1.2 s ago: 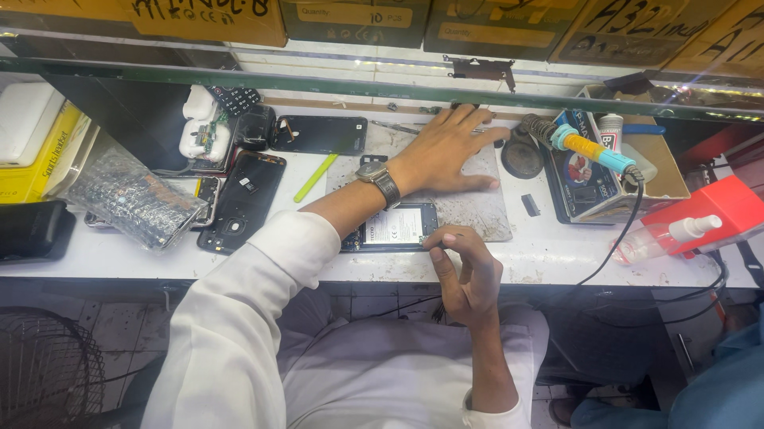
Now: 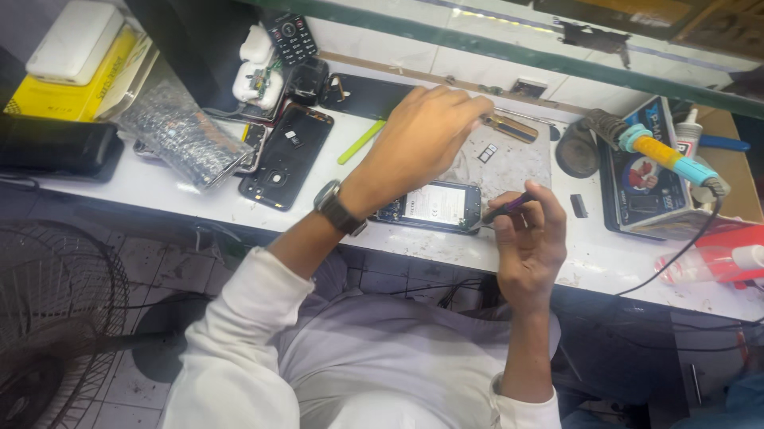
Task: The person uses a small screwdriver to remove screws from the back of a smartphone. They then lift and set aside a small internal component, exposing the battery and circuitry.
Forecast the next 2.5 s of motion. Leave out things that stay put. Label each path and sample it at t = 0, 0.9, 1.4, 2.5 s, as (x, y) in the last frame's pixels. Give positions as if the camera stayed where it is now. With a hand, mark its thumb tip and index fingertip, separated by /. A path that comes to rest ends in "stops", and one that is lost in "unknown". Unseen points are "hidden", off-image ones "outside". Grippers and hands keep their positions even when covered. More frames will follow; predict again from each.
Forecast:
small purple screwdriver: (506, 209) (511, 208) (508, 207) (585, 215)
left hand: (472, 126)/(483, 111) (397, 187)/(417, 168) (402, 192)/(422, 174) (499, 212)/(498, 205)
right hand: (496, 218)/(529, 184) (491, 216)/(533, 192) (490, 217)/(533, 192) (587, 215)/(644, 201)

